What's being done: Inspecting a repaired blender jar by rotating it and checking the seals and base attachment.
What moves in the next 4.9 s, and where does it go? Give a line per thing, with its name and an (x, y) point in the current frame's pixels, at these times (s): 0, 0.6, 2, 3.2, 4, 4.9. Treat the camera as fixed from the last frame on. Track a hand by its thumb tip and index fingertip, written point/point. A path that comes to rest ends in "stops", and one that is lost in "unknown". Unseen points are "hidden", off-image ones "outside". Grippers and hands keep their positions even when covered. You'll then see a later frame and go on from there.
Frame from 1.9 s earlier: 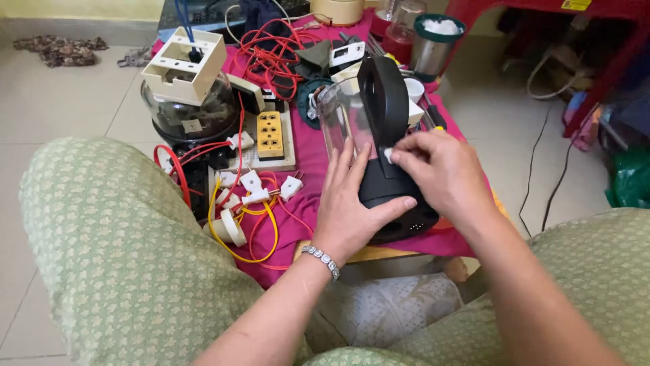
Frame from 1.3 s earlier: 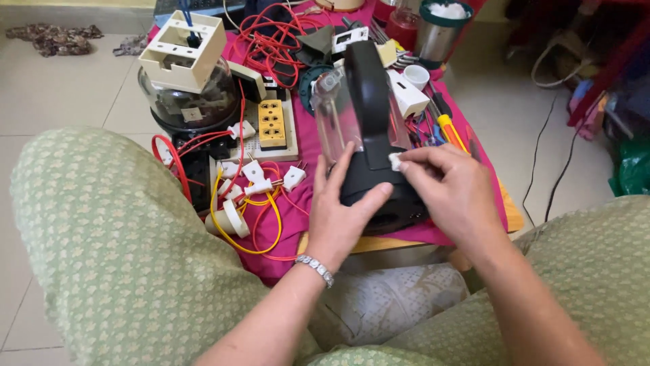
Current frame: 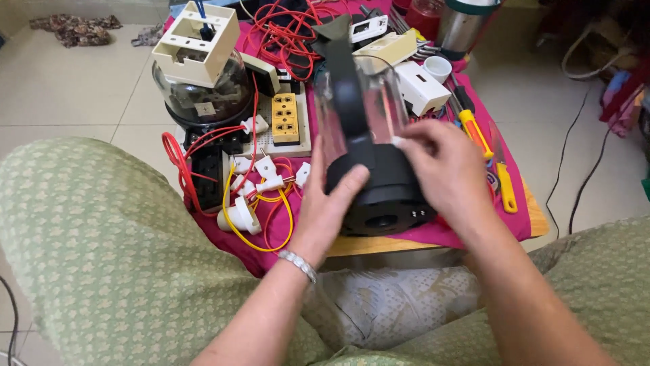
glass blender jar with black base and handle: (368, 142) (360, 140) (355, 143) stops
small white cotton wad: (397, 140) (385, 142) (391, 147) (359, 155) (378, 108) (379, 96)
left hand: (370, 168)/(322, 130) (364, 139)/(319, 122) (343, 136)/(309, 135) (338, 136)/(314, 131) stops
right hand: (400, 147)/(401, 134) (391, 148)/(389, 138) (396, 157)/(395, 153) (368, 158)/(368, 150) (387, 113)/(386, 109) (387, 100)/(387, 98)

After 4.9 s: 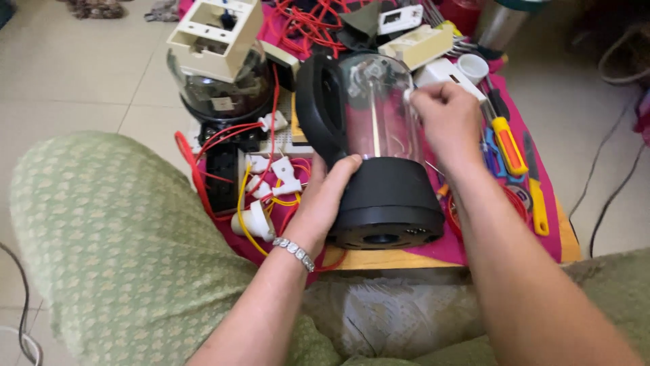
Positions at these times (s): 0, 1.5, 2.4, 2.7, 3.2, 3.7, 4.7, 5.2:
glass blender jar with black base and handle: (378, 150) (378, 151) (379, 152) (378, 149) (377, 150) (380, 156) (402, 157) (387, 153)
small white cotton wad: (408, 96) (386, 102) (382, 136) (375, 106) (377, 124) (431, 158) (447, 157) (415, 149)
left hand: (367, 150)/(336, 134) (372, 148)/(336, 133) (377, 150)/(338, 131) (373, 150)/(339, 132) (373, 147)/(334, 131) (389, 135)/(336, 141) (360, 147)/(358, 159) (337, 144)/(343, 167)
right hand: (417, 101)/(417, 98) (395, 101)/(396, 99) (390, 140)/(394, 137) (384, 105)/(388, 105) (386, 128)/(390, 125) (440, 161)/(437, 158) (456, 159)/(458, 154) (422, 162)/(423, 146)

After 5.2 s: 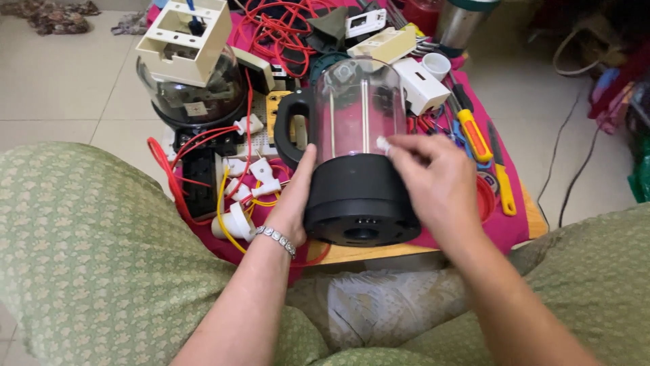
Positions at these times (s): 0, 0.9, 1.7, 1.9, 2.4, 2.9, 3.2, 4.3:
small white cotton wad: (383, 143) (399, 95) (392, 81) (383, 105) (380, 70) hidden hidden (356, 66)
right hand: (390, 155)/(390, 140) (405, 101)/(406, 98) (397, 84)/(398, 82) (389, 107)/(388, 104) (388, 71)/(385, 68) (345, 59)/(348, 58) (316, 80)/(314, 82) (361, 73)/(360, 68)

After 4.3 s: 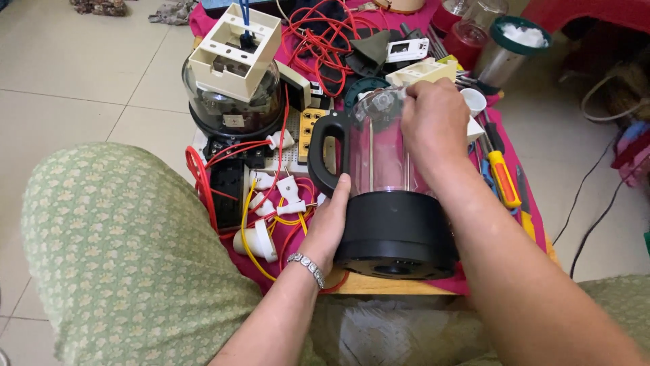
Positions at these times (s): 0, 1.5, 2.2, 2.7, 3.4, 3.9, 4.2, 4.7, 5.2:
small white cotton wad: (404, 93) (396, 136) (434, 95) hidden hidden (439, 110) (435, 155) (435, 104) (438, 184)
right hand: (408, 100)/(407, 94) (408, 143)/(405, 134) (439, 97)/(441, 96) (445, 112)/(446, 109) (442, 123)/(442, 125) (445, 113)/(445, 106) (440, 169)/(439, 161) (442, 111)/(440, 106) (445, 192)/(444, 190)

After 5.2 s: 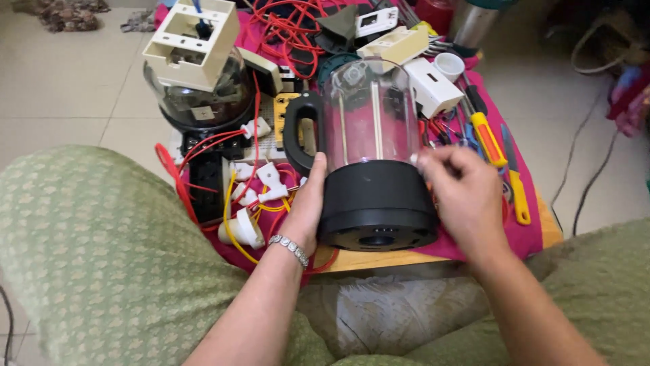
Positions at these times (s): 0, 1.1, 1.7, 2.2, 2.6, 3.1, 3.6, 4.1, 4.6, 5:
glass blender jar with black base and handle: (373, 155) (371, 158) (372, 158) (370, 162) (374, 157) (377, 165) (372, 159) (370, 161) (373, 155) (388, 153)
small white cotton wad: (414, 159) hidden (412, 170) (422, 179) (431, 186) hidden hidden hidden hidden hidden
right hand: (422, 166)/(421, 164) (356, 167)/(355, 159) (425, 182)/(420, 174) (324, 189)/(329, 192) (436, 196)/(437, 194) (326, 176)/(333, 189) (434, 186)/(432, 186) (332, 183)/(330, 176) (430, 183)/(424, 180) (450, 194)/(447, 190)

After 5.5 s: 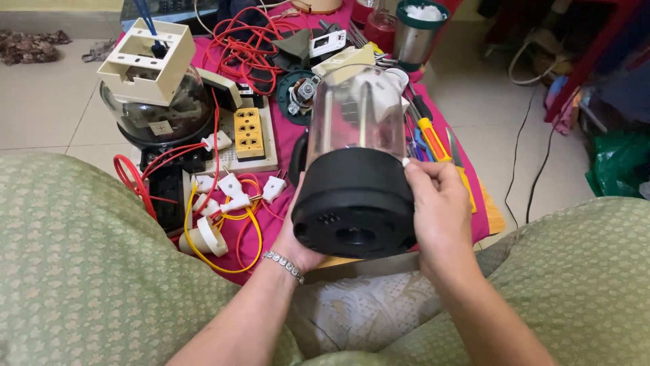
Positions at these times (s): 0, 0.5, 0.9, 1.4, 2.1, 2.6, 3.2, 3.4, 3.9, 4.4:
glass blender jar with black base and handle: (357, 158) (340, 150) (348, 153) (349, 152) (345, 147) (323, 133) (296, 127) (296, 129) (302, 130) (303, 129)
small white cotton wad: (405, 162) (390, 159) (399, 168) (399, 165) (389, 160) (349, 146) (306, 145) (316, 101) (308, 90) (305, 92)
left hand: (303, 167)/(343, 181) (294, 162)/(338, 179) (291, 160)/(325, 178) (307, 167)/(304, 197) (295, 148)/(297, 181) (289, 155)/(275, 147) (286, 164)/(264, 137) (301, 160)/(252, 140) (299, 166)/(253, 112) (305, 165)/(253, 115)
right hand: (413, 167)/(414, 168) (402, 160)/(401, 159) (410, 170)/(409, 169) (410, 168)/(411, 167) (398, 162)/(398, 160) (354, 153)/(351, 146) (316, 152)/(306, 139) (325, 109)/(317, 98) (315, 95)/(320, 91) (314, 95)/(315, 89)

